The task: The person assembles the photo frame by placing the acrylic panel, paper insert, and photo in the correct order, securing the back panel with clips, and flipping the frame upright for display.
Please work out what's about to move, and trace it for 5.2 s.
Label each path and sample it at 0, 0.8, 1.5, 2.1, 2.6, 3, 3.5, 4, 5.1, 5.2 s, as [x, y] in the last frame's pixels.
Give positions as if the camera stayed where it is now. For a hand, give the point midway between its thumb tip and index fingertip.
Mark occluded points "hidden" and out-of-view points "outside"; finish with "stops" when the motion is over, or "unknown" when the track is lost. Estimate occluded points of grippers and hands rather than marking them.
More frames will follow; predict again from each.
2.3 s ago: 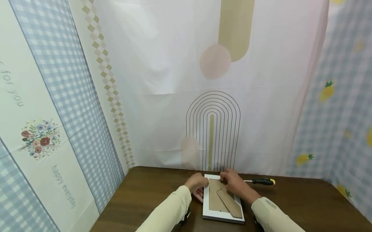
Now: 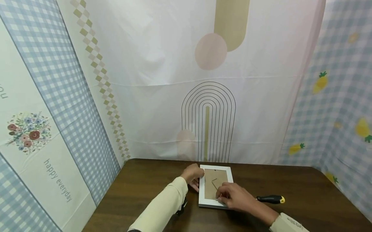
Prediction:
screwdriver with black and yellow handle: [259, 198] [258, 197] [259, 196] [259, 190] [262, 193] [261, 193] [261, 193] [260, 192] [262, 190] [262, 190]

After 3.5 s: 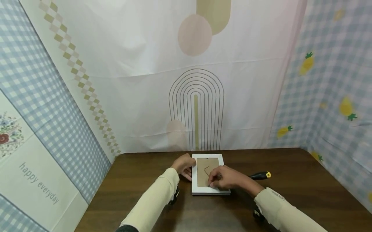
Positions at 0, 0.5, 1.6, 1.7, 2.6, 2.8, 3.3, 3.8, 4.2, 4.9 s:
screwdriver with black and yellow handle: [252, 177] [251, 176] [253, 174] [253, 174] [250, 171] [250, 171] [251, 170] [252, 171] [250, 170] [241, 170]
right hand: [211, 185] [212, 183] [214, 184] [214, 184] [214, 184] [214, 184] [213, 183] [214, 182] [210, 177] [202, 174]

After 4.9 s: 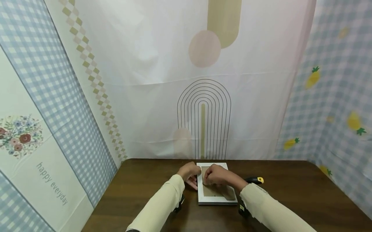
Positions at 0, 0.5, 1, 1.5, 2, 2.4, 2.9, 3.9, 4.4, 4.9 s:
screwdriver with black and yellow handle: [247, 180] [239, 175] [233, 169] [237, 171] [242, 173] [245, 176] [245, 176] [265, 188] [263, 189] [262, 190]
right hand: [207, 183] [208, 181] [208, 179] [207, 180] [207, 181] [208, 181] [208, 181] [213, 179] [226, 168] [242, 164]

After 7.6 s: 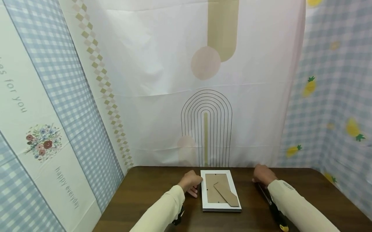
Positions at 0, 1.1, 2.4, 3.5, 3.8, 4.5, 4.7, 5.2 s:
white photo frame with brown backing: [220, 190] [220, 190] [205, 189] [205, 188] stops
left hand: [200, 181] [203, 194] [192, 196] [192, 191] [193, 191] [193, 189] stops
right hand: [256, 180] [228, 172] [217, 175] stops

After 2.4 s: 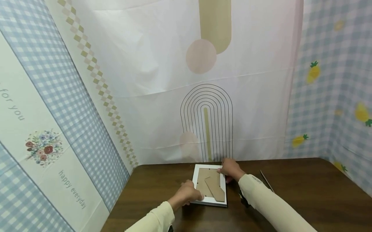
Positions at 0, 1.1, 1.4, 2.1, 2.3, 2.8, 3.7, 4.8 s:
left hand: [197, 191] [197, 186] [198, 187] [197, 185] [197, 184] [197, 184] [200, 186] [203, 182]

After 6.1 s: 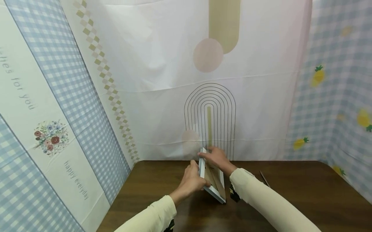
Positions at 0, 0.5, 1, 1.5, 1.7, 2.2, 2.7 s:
left hand: [207, 177] [209, 176] [212, 175] [216, 175] [217, 174] [220, 174] [221, 174]
right hand: [205, 150] [207, 149] [209, 149] [213, 148] [214, 148] [217, 147] [219, 147]

